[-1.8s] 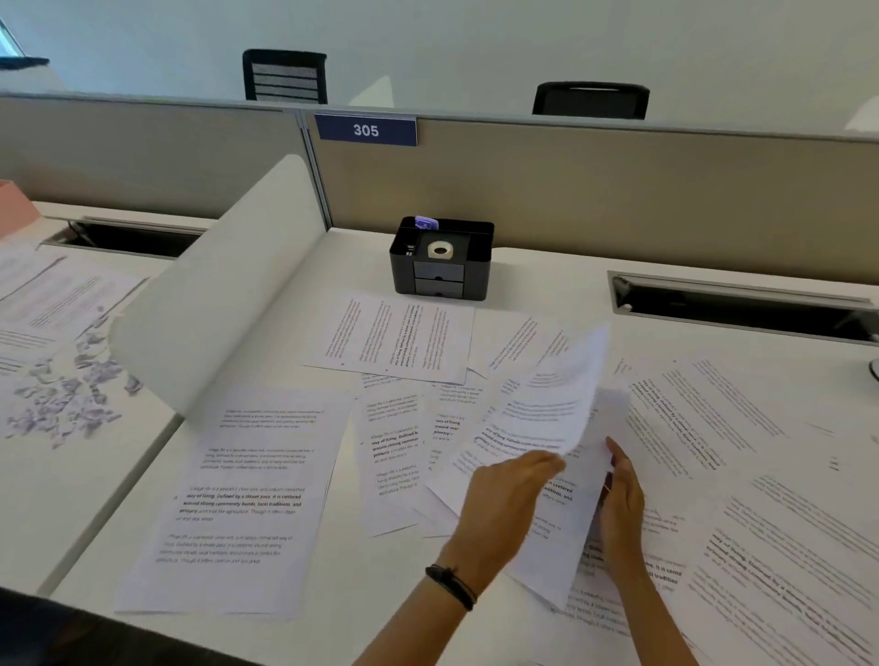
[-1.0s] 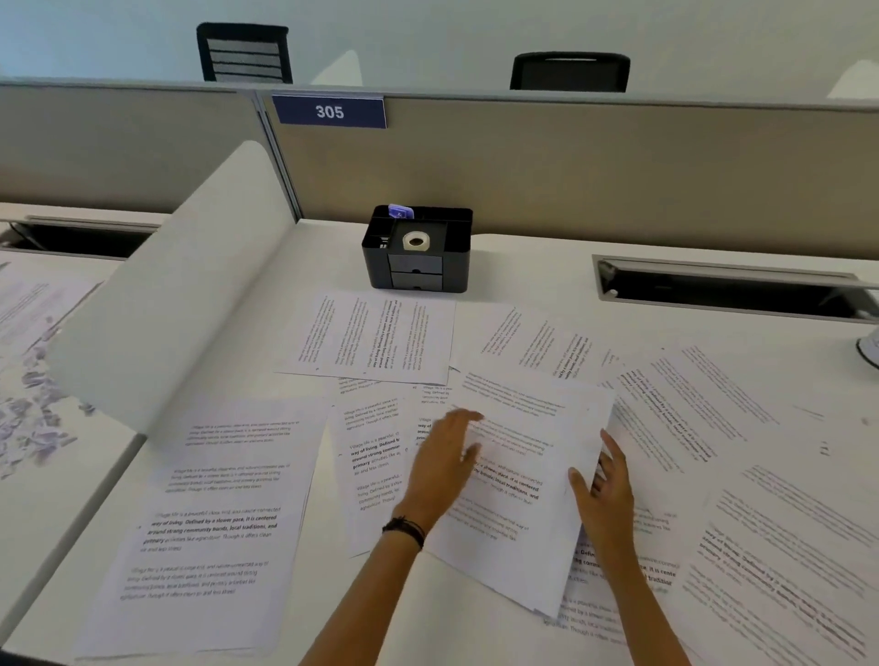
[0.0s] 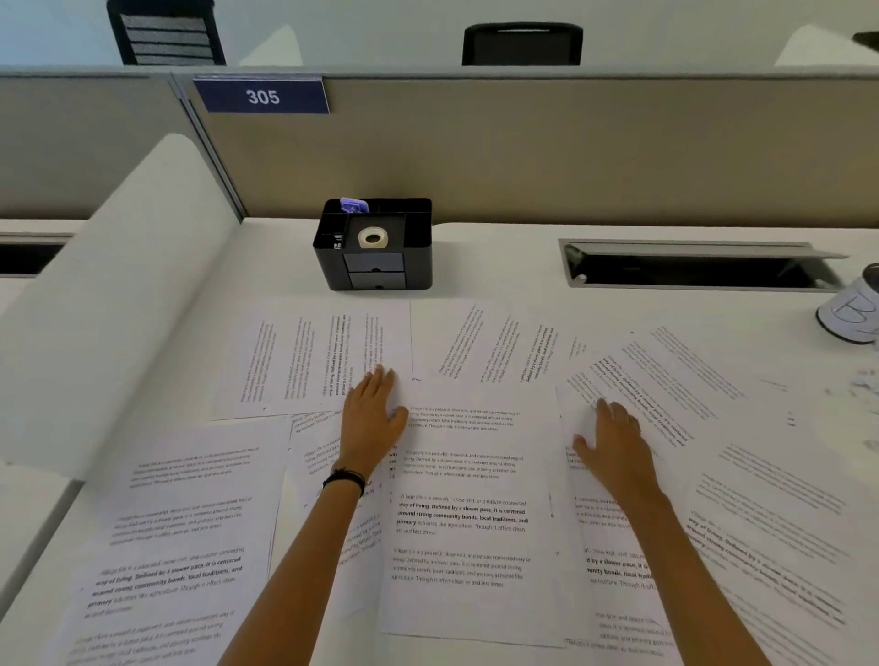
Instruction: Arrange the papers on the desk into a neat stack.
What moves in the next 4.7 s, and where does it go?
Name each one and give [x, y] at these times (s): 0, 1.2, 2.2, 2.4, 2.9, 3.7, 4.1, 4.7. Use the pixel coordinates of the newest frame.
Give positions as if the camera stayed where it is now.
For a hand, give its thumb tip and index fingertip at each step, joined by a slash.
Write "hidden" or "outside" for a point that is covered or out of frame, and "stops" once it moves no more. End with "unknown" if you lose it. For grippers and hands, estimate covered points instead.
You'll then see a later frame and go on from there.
printed paper sheet: [470, 505] [470, 505] [470, 505] [470, 505] [470, 505] [470, 505] [470, 505] [460, 584]
printed paper sheet: [317, 357] [396, 379] [436, 455] [436, 462] [387, 443] [373, 446] [374, 433] [370, 391]
printed paper sheet: [652, 394] [652, 392] [610, 400] [549, 414] [471, 474] [473, 465] [471, 463] [461, 463]
left hand: [402, 404]/[388, 369] [401, 436]/[414, 416] [386, 467]/[368, 433] [399, 463]/[382, 432] [390, 464]/[370, 440] [373, 479]/[373, 480] [385, 465]/[376, 473] [405, 470]/[376, 430]
right hand: [576, 433]/[604, 399] [576, 414]/[579, 419] [586, 453]/[586, 420] [536, 491]/[525, 456] [472, 577]/[450, 539] [546, 461]/[546, 442] [541, 474]/[550, 448] [552, 475]/[551, 451]

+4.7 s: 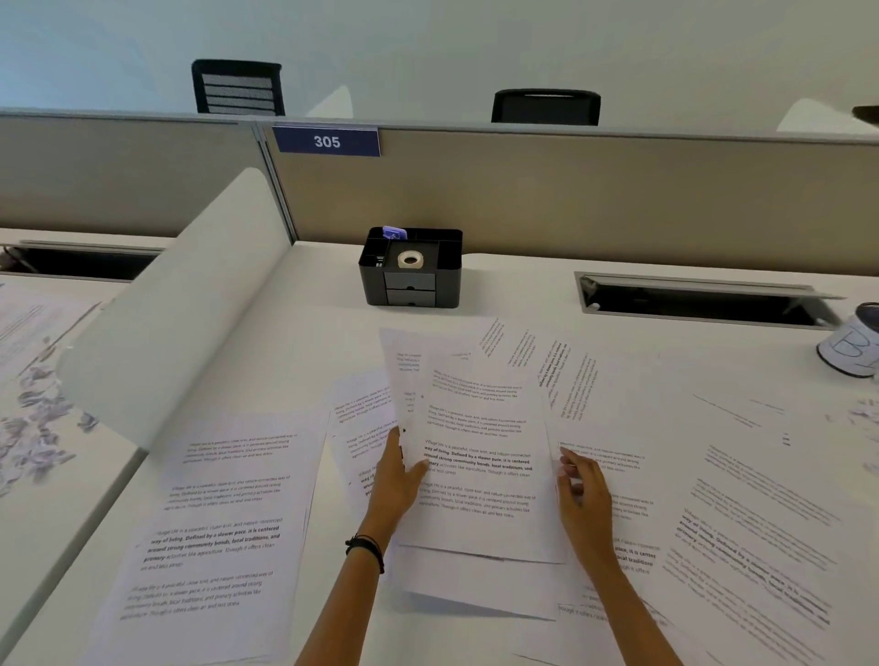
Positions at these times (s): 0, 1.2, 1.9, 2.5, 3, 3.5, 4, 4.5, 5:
printed paper sheet: [408, 378] [352, 271] [352, 266] hidden hidden hidden hidden hidden hidden
printed paper sheet: [481, 456] [474, 373] [497, 367] [494, 402] [504, 406] [507, 400] [524, 396] [516, 405] [523, 398]
left hand: [431, 456]/[406, 421] [395, 398]/[382, 366] [405, 391]/[393, 355] [435, 397]/[414, 358] [443, 386]/[414, 350] [449, 386]/[424, 352] [467, 415]/[445, 380] [457, 409]/[434, 374] [463, 404]/[439, 367]
right hand: [563, 472]/[563, 451] [543, 400]/[551, 370] [553, 386]/[564, 361] [556, 399]/[567, 373] [581, 378]/[587, 352] [560, 387]/[577, 364] [555, 412]/[565, 389] [567, 408]/[572, 377] [556, 406]/[574, 376]

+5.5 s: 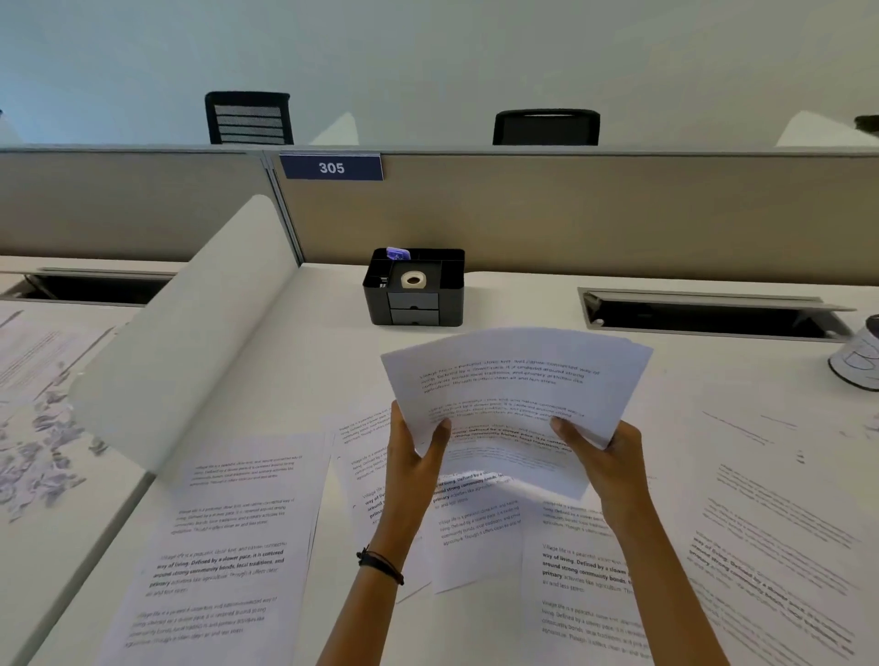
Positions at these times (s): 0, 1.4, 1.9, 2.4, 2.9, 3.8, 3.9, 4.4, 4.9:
printed paper sheet: [511, 412] [389, 481] [336, 494] [242, 544] [228, 552] stops
left hand: [445, 421]/[421, 388] [319, 444]/[313, 416] [263, 462]/[258, 439] [167, 505]/[167, 488] [157, 524]/[150, 509] [327, 484]/[329, 458] [352, 490]/[353, 464] [449, 508]/[436, 474] [531, 489]/[519, 475]
right hand: [553, 416]/[564, 395] [448, 449]/[462, 425] [402, 469]/[398, 441] [311, 529]/[321, 478] [293, 542]/[282, 514] [601, 490]/[589, 464] [623, 504]/[613, 476] [623, 534]/[616, 499] [626, 523]/[615, 498]

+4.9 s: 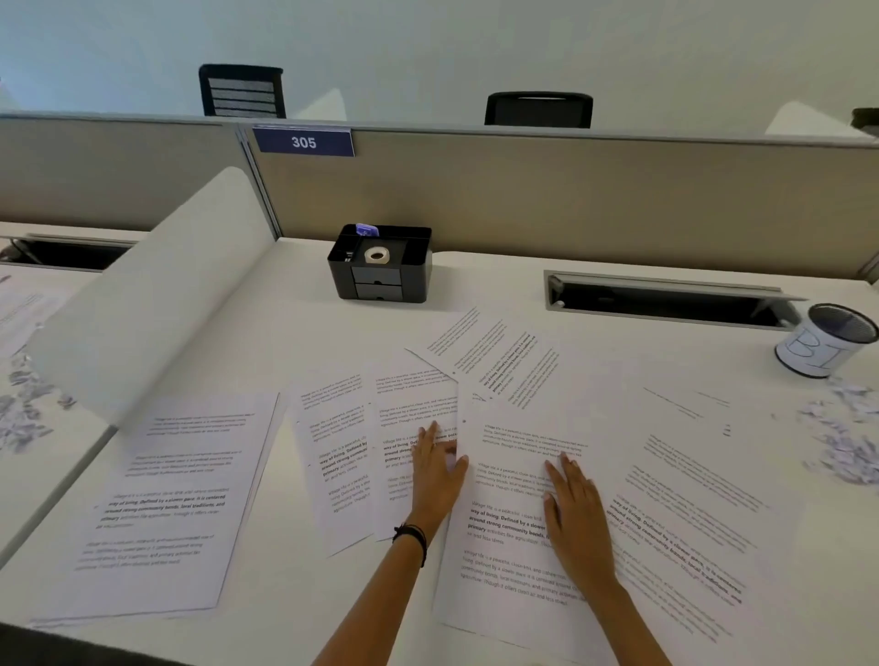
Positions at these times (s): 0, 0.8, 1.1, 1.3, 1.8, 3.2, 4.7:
printed paper sheets: [525, 525] [522, 512] [484, 499] [461, 505] [433, 478] [541, 423] [490, 483]
printed paper sheet: [339, 456] [339, 456] [339, 456] [339, 456] [339, 456] [339, 456] [379, 476]
printed paper sheet: [415, 442] [415, 442] [415, 442] [415, 442] [415, 442] [415, 442] [415, 494]
left hand: [465, 455]/[458, 442] [478, 460]/[466, 433] [433, 455]/[427, 427] [413, 456]/[409, 426] [387, 424]/[389, 388] [463, 414]/[451, 377] [398, 474]/[371, 422]
right hand: [547, 488]/[546, 466] [558, 475]/[562, 447] [572, 474]/[572, 453] [570, 480]/[574, 457] [584, 437]/[552, 432] [584, 430]/[592, 413] [543, 458]/[555, 444]

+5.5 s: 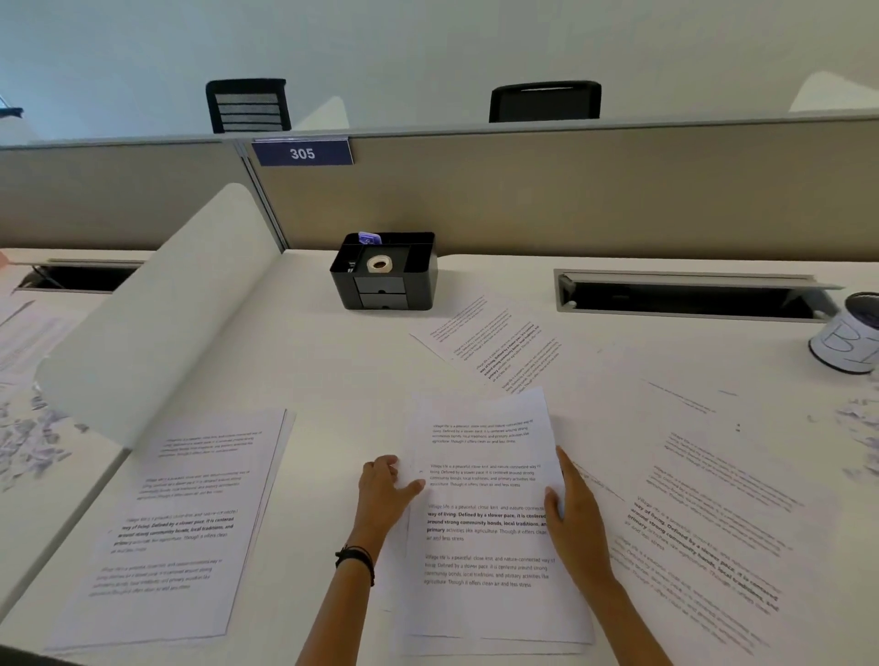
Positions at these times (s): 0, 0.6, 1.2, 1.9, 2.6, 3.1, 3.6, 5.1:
printed paper sheets: [488, 511] [487, 515] [482, 499] [484, 417] [502, 402] [494, 386] [418, 403] [178, 525]
left hand: [422, 481]/[396, 459] [428, 485]/[406, 465] [425, 463]/[424, 450] [409, 423]/[402, 401] [432, 462]/[426, 438] [403, 454]/[388, 437] [351, 469]/[339, 454] [104, 620]/[108, 624]
right hand: [545, 492]/[557, 450] [544, 492]/[558, 450] [550, 481]/[557, 442] [546, 435]/[543, 424] [528, 468]/[524, 452] [521, 446]/[525, 428] [453, 456]/[453, 442] [481, 487]/[462, 485]

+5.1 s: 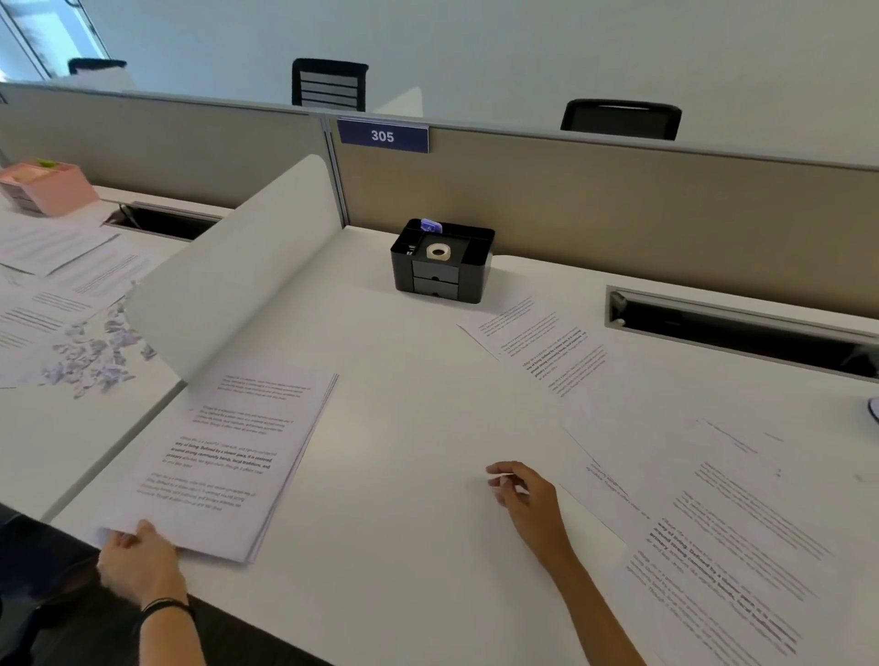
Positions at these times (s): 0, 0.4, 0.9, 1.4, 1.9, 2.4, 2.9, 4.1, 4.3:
printed paper sheet: [728, 577] [728, 577] [716, 567] [659, 551] [653, 549] [652, 543] [665, 534] stops
printed paper sheet with blank back: [632, 433] [632, 433] [632, 433] [565, 426] [555, 427] [563, 415] [568, 403] [622, 376] [629, 395]
printed paper sheet: [614, 492] [614, 492] [614, 492] [552, 485] [553, 486] [560, 447] stops
left hand: [151, 526]/[152, 531] [236, 474]/[189, 462] [455, 456]/[450, 432] [475, 446]/[465, 425] [484, 434]/[490, 434] [529, 472]/[537, 443] [532, 474]/[530, 463] [529, 465]/[526, 429] [529, 465]/[526, 430]
right hand: [510, 479]/[492, 472] [623, 478]/[606, 463] [638, 507]/[653, 484] [580, 491]/[584, 473] [567, 504]/[570, 471] [564, 486]/[565, 477] [567, 471]/[559, 460] [638, 431]/[620, 406] [666, 434]/[646, 412]

